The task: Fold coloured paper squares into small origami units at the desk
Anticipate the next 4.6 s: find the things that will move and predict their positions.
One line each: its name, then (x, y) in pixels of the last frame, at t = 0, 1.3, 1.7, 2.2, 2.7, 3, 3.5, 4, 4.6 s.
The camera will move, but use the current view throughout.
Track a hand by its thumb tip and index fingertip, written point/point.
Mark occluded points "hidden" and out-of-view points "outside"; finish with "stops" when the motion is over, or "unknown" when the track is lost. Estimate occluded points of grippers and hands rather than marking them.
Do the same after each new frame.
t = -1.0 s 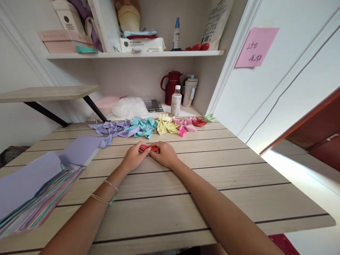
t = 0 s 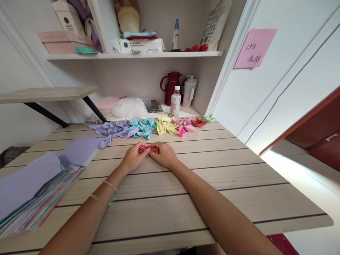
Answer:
left hand: (150, 150)/(149, 148) (150, 150)/(149, 148) (150, 150)/(149, 148) (151, 151)/(150, 149) (146, 144)/(145, 145) (145, 143)/(147, 144) (151, 150)/(149, 142) (148, 147)/(150, 144) (144, 143)/(145, 144)
right hand: (150, 153)/(148, 148) (150, 153)/(148, 147) (150, 153)/(148, 148) (150, 153)/(149, 149) (151, 147)/(150, 144) (150, 148)/(149, 146) (154, 143)/(151, 145) (155, 145)/(152, 142) (152, 144)/(151, 143)

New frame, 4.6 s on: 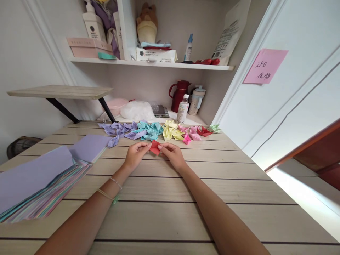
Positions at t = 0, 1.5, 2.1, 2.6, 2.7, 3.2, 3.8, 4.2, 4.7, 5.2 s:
left hand: (152, 146)/(152, 147) (154, 148)/(154, 148) (156, 151)/(156, 147) (158, 154)/(158, 149) stops
right hand: (160, 148)/(158, 147) (158, 150)/(156, 146) (158, 151)/(160, 140) (158, 150)/(157, 144) (158, 150)/(157, 145) (158, 150)/(155, 149) stops

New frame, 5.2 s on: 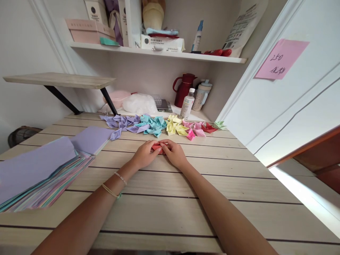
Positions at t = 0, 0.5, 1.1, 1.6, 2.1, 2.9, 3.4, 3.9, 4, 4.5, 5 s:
red origami paper piece: (157, 148) (158, 148) (159, 146) stops
left hand: (161, 150)/(161, 145) (160, 150)/(162, 145) (159, 144)/(159, 145) (159, 143)/(158, 145) (159, 145)/(161, 142) (162, 149)/(164, 150) (161, 146)/(161, 150) (159, 144)/(160, 146) (159, 144)/(160, 146) (160, 145)/(161, 147) (161, 147)/(160, 150)
right hand: (162, 146)/(158, 144) (162, 146)/(159, 144) (160, 146)/(159, 145) (161, 146)/(162, 139) (162, 145)/(166, 135) (161, 144)/(160, 148) (162, 144)/(163, 138) (162, 145)/(164, 136) (162, 144)/(163, 136) (163, 146)/(162, 139) (164, 145)/(162, 140)

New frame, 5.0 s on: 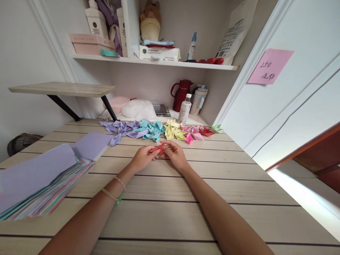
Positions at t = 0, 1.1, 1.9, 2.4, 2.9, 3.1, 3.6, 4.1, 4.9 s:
left hand: (160, 151)/(159, 155) (159, 149)/(158, 147) (158, 154)/(161, 147) (160, 151)/(157, 148) (160, 152)/(156, 151) (160, 151)/(155, 152) (159, 151)/(155, 149) (158, 150)/(158, 148) (160, 152)/(160, 148)

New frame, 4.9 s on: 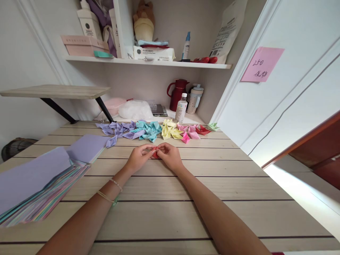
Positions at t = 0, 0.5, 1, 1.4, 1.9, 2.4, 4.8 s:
left hand: (156, 152)/(156, 148) (155, 152)/(156, 149) (153, 151)/(153, 151) (152, 147)/(151, 148) (154, 151)/(154, 146) (151, 147)/(149, 147) (149, 145)/(150, 146)
right hand: (158, 151)/(157, 150) (157, 152)/(155, 149) (156, 153)/(155, 153) (155, 154)/(155, 154) (157, 151)/(157, 151) (156, 149)/(156, 147) (145, 178)/(160, 191)

